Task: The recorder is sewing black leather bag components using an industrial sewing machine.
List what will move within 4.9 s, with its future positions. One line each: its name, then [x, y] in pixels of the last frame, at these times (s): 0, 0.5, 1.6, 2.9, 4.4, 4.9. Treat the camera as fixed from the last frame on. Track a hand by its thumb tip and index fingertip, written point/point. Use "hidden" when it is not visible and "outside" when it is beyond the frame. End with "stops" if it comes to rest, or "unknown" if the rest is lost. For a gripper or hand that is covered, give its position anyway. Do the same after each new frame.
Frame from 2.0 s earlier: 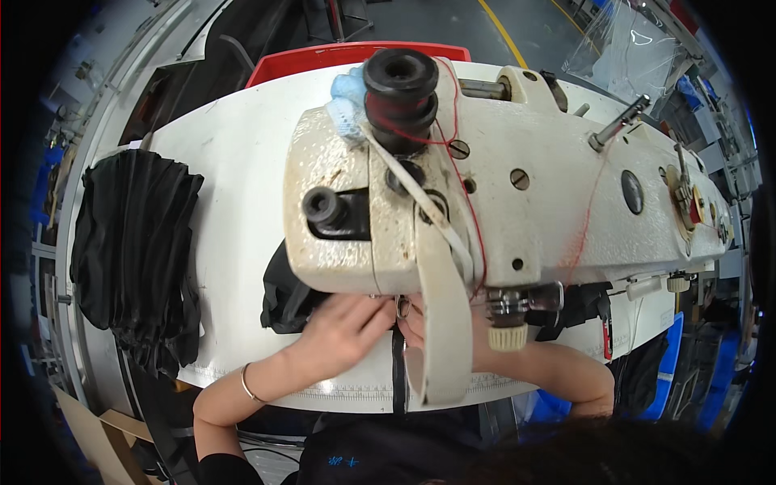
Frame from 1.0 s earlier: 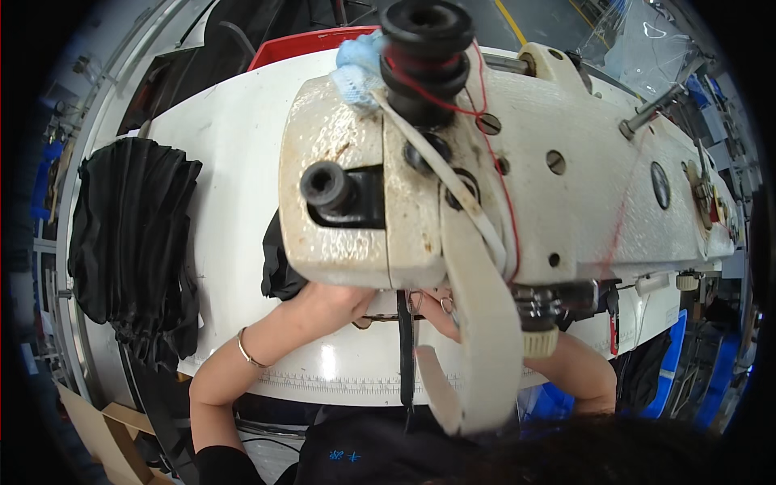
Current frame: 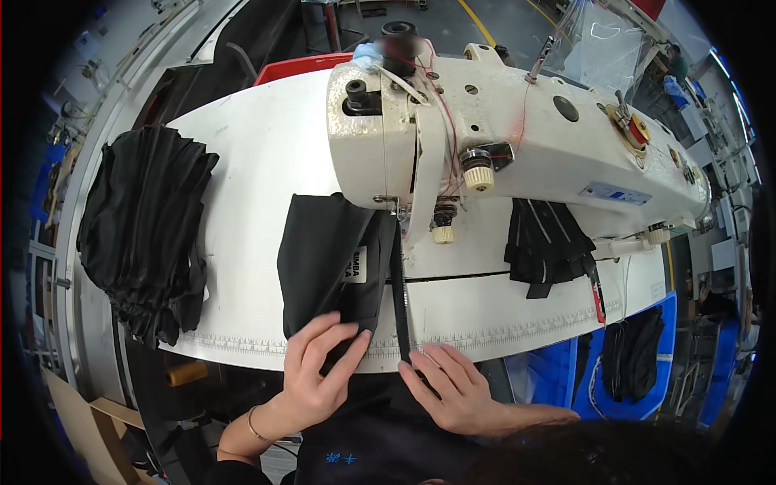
black fabric bag panel with white label: [333, 267] [334, 239] [343, 289] [287, 142] [305, 151] [300, 318]
black zipper strip: [399, 291] [403, 297] hidden hidden [440, 326] [368, 344]
left hand: [340, 356]/[363, 335] [332, 316]/[343, 299] [376, 371]/[390, 351] [362, 264]/[377, 244] [355, 229]/[371, 213] [335, 314]/[352, 295]

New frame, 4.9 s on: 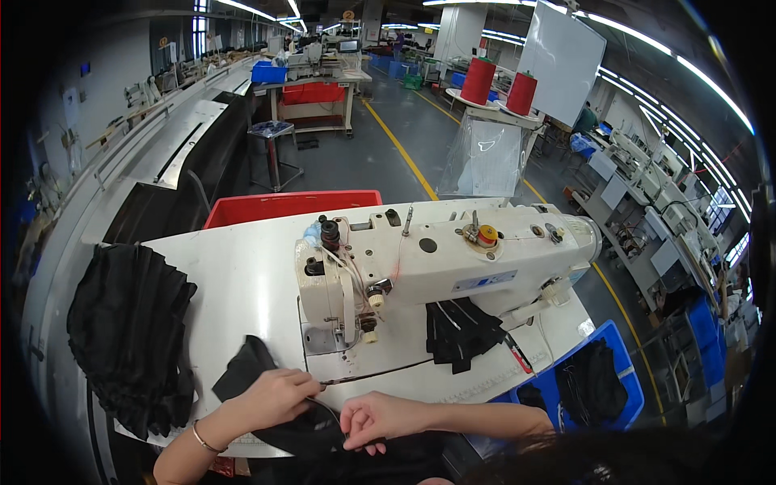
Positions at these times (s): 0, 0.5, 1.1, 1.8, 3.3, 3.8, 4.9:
black fabric bag panel with white label: [279, 410] [253, 371] [251, 361] [248, 326] [262, 332] [264, 352] [244, 351]
black zipper strip: [336, 424] [350, 420] [337, 401] [355, 404] [356, 401] [353, 395] [356, 416]
left hand: [305, 407]/[317, 391] [320, 382]/[309, 347] [316, 364]/[321, 351] [318, 324]/[323, 308] [219, 336]/[241, 320] [299, 368]/[298, 355] [313, 370]/[325, 352]
right hand: [347, 438]/[347, 434] [324, 374]/[322, 381] [356, 405]/[340, 395] [366, 392]/[346, 369] [301, 356]/[294, 343] [335, 397]/[330, 376] [359, 395]/[344, 381]

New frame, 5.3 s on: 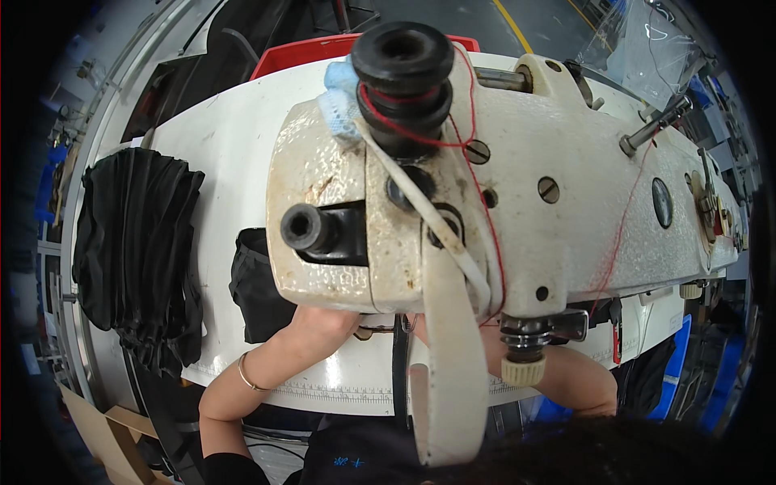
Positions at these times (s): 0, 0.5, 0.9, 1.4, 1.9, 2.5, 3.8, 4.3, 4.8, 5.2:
black fabric bag panel with white label: [258, 285] [256, 299] [256, 304] [275, 297] [273, 292] [271, 265] [286, 261] [294, 276] [277, 304] [279, 323]
black zipper strip: [400, 358] [398, 363] [394, 361] [402, 355] [396, 353] [396, 352] [400, 332] [396, 332] [409, 358] [406, 359]
left hand: [354, 309]/[370, 293] [362, 313]/[378, 288] [366, 316]/[383, 293] [371, 320]/[386, 296] [373, 314]/[388, 296] [371, 301]/[386, 287] [371, 290]/[385, 270] [372, 304]/[389, 285] [370, 333]/[391, 314] [378, 336]/[395, 317]
right hand: [408, 339]/[397, 314] [408, 339]/[398, 312] [409, 345]/[398, 322] [429, 327]/[416, 322] [408, 344]/[394, 320] [417, 325]/[402, 302] [449, 309]/[424, 283] [421, 323]/[408, 304] [426, 354]/[403, 331] [429, 349]/[408, 332]

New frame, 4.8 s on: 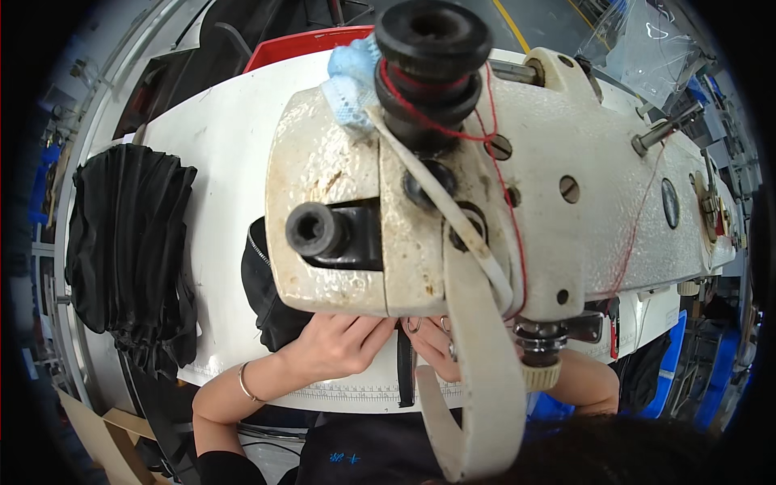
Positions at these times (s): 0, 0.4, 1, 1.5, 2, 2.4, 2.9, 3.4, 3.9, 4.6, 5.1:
black fabric bag panel with white label: [272, 303] [274, 322] [336, 308] [345, 317] [346, 317] [344, 317] [338, 312] hidden hidden hidden hidden
black zipper strip: [405, 354] [401, 355] [408, 326] [408, 329] [408, 319] [409, 317] [408, 307] hidden hidden hidden hidden
left hand: [367, 330]/[387, 311] [374, 333]/[391, 314] [366, 395]/[367, 387] [371, 401]/[382, 394] [370, 399]/[382, 384] unknown
right hand: [422, 350]/[399, 328] [425, 345]/[405, 329] [431, 387]/[414, 373] [428, 395]/[417, 384] [429, 395]/[419, 383] [433, 398]/[423, 382] [441, 380]/[427, 362] [427, 320]/[424, 312] [432, 318]/[429, 305] [432, 311]/[427, 297] [427, 311]/[425, 290]

